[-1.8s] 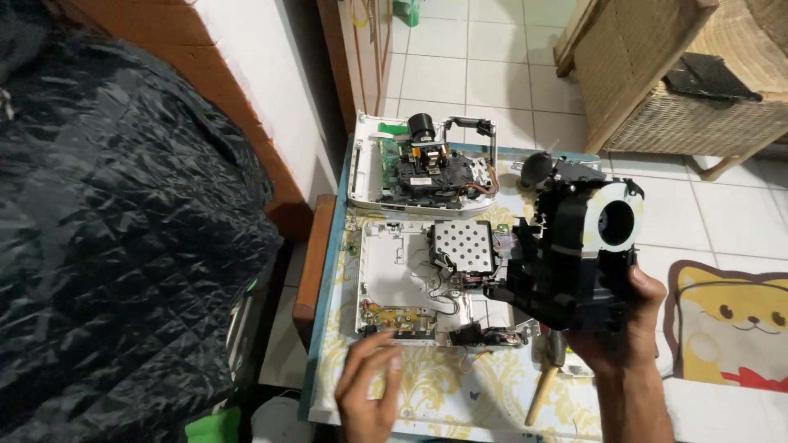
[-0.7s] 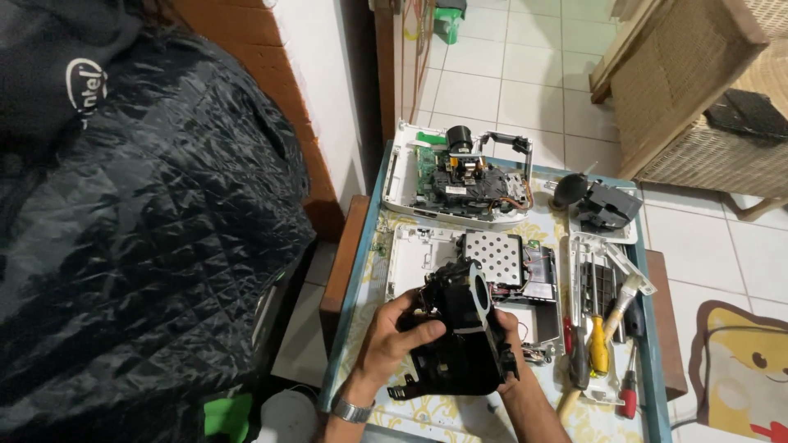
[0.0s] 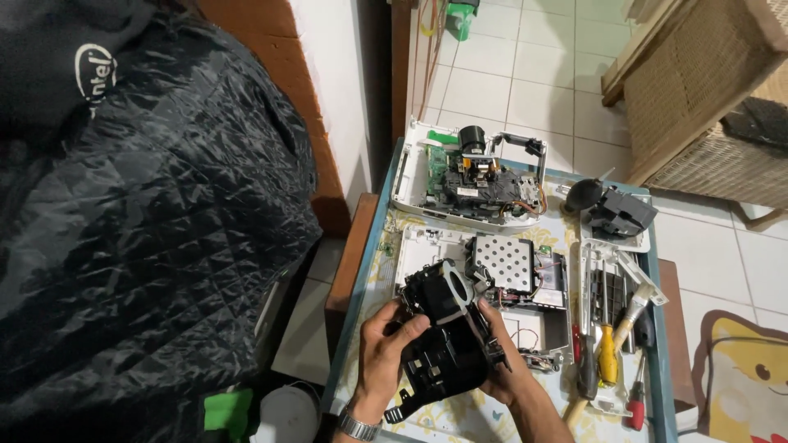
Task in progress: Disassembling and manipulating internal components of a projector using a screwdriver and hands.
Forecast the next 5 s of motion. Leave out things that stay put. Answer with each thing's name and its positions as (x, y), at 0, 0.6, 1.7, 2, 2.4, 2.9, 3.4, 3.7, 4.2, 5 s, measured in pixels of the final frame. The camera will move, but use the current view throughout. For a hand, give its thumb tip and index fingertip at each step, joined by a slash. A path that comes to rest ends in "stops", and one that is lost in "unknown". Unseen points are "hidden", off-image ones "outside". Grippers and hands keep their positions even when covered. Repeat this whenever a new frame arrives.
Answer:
black plastic blower fan housing: (446, 335) (457, 343) (457, 334) (459, 334) (456, 334) (454, 335) (452, 342) (446, 347) (437, 352) (424, 348)
small green circuit board: (389, 249) (389, 249) hidden hidden (391, 251) (401, 271) (416, 299) (419, 310) (407, 318) (403, 317)
left hand: (425, 316)/(413, 324) (444, 325)/(429, 300) (380, 249)/(389, 256) (381, 251)/(394, 252) (379, 250)/(387, 247) (372, 252)/(393, 244) (411, 301)/(410, 292) (414, 310)/(422, 301) (403, 315)/(409, 308) (399, 317)/(403, 312)
right hand: (481, 297)/(435, 316) (493, 329)/(464, 303) (482, 312)/(489, 292) (483, 314)/(474, 292) (483, 314)/(483, 292) (481, 316)/(477, 292) (470, 317)/(460, 296) (459, 317)/(443, 302) (444, 324)/(448, 308) (428, 335)/(435, 319)

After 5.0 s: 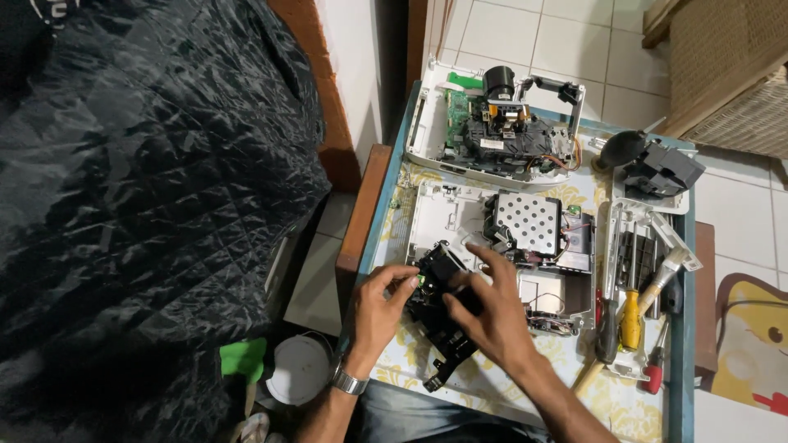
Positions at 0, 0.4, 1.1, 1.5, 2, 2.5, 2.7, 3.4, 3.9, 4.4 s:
left hand: (415, 279)/(418, 273) (414, 278)/(420, 276) (417, 279)/(423, 276) (420, 285)/(425, 282) (423, 286)/(429, 281) (424, 281)/(432, 282) (424, 285)/(432, 281) (423, 281)/(432, 278) (424, 276)/(416, 262) (426, 286)/(422, 259)
right hand: (445, 298)/(454, 282) (444, 298)/(441, 286) (434, 291)/(437, 288) (439, 289)/(439, 287) (441, 290)/(441, 288) (440, 292)/(442, 290) (444, 288)/(443, 287) (438, 291)/(440, 286) (437, 287)/(440, 283) (440, 288)/(441, 277)

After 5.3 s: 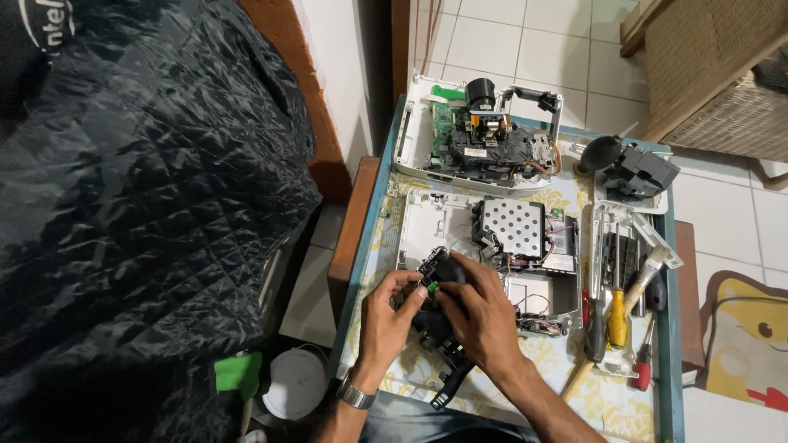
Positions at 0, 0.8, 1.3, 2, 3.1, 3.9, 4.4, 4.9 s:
black plastic blower fan housing: (440, 325) (444, 325) (445, 326) (455, 318) (452, 313) (435, 313) (445, 307) (446, 309)
small green circuit board: (432, 288) (438, 287) (438, 287) (431, 285) (430, 282) (415, 276) (422, 272) (425, 277)
left hand: (424, 288)/(421, 278) (432, 290)/(427, 284) (431, 292)/(426, 282) (426, 290)/(421, 278) (428, 288)/(419, 275) (411, 282)/(399, 266) (418, 277)/(405, 260) (422, 281)/(409, 265)
right hand: (438, 295)/(444, 285) (446, 308)/(445, 292) (449, 310)/(443, 293) (460, 274)/(453, 264) (393, 197)/(405, 205) (563, 213)/(579, 216) (629, 266)/(632, 262) (623, 246)/(624, 242)

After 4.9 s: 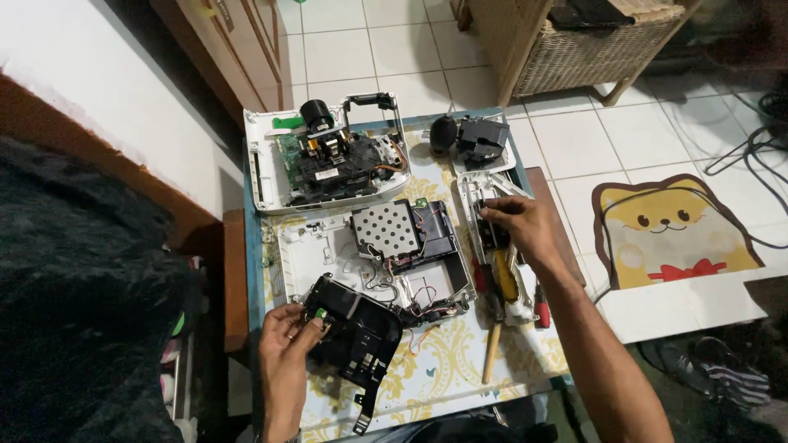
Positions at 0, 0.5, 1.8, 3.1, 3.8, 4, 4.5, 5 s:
yellow-handled screwdriver: (504, 268) (504, 268) (505, 266) (451, 208) (448, 210) (451, 208) (456, 207) (444, 287)
right hand: (487, 212)/(488, 207) (486, 207)/(483, 203) (489, 205)/(493, 205) (486, 150)/(498, 155) (477, 159)/(486, 152) (475, 167)/(487, 156) (463, 190)/(463, 181) (446, 269)/(437, 255)

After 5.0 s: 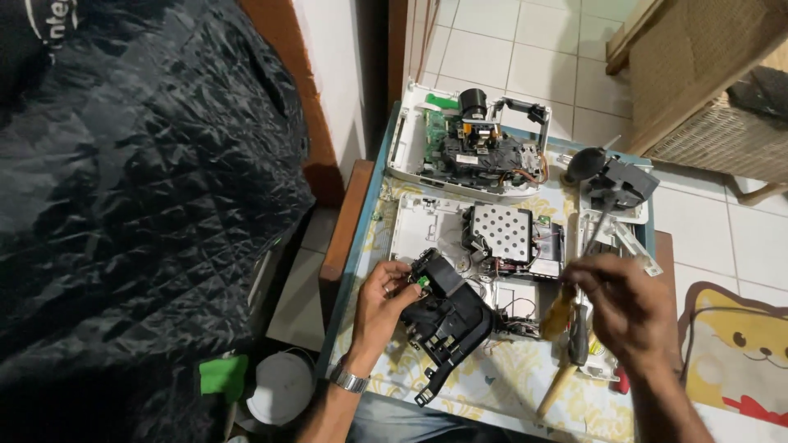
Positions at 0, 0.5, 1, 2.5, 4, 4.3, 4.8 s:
black plastic blower fan housing: (448, 317) (445, 318) (444, 321) (446, 332) stops
yellow-handled screwdriver: (564, 302) (528, 370) (527, 288) (440, 276) (418, 269) (452, 274) (443, 264)
left hand: (420, 288)/(410, 272) (418, 288)/(410, 272) (417, 289)/(410, 273) (430, 286)/(412, 271) (425, 287)/(420, 284) stops
right hand: (578, 285)/(574, 268) (511, 332)/(504, 300) (477, 292)/(464, 287) (418, 288)/(430, 286) (417, 285)/(422, 281) (425, 292)/(423, 270) (429, 285)/(426, 226)

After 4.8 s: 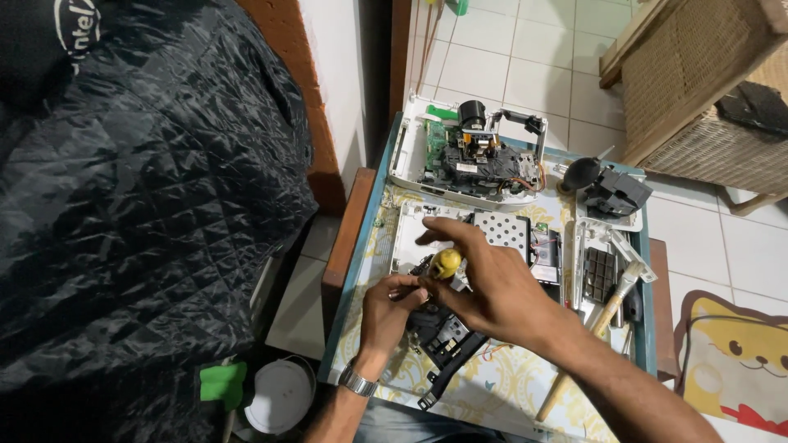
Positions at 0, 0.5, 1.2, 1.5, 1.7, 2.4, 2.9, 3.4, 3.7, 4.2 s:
black plastic blower fan housing: (443, 335) (441, 345) (437, 354) (436, 356) (436, 354) (446, 319) (446, 318) (452, 320) (461, 305) (487, 282)
small green circuit board: hidden hidden hidden hidden hidden hidden (422, 285) (429, 292) (441, 298) hidden
yellow-handled screwdriver: (445, 265) hidden hidden hidden hidden (630, 260) (593, 287) (573, 296) stops
left hand: (426, 293)/(423, 286) (427, 290)/(421, 272) (397, 275)/(403, 272) (400, 279)/(402, 269) (403, 275)/(405, 261) (423, 282)/(415, 271) (410, 274)/(412, 265) (425, 292)/(415, 269) (434, 298)/(421, 270) (472, 310)/(464, 283)
right hand: (431, 285)/(429, 227) (462, 288)/(438, 282) (427, 295)/(417, 282) (425, 305)/(417, 278) (437, 300)/(432, 290) (661, 270)/(659, 260) (588, 312)/(595, 296) (565, 318)/(573, 288) (562, 331)/(566, 286) (509, 333)/(537, 253)

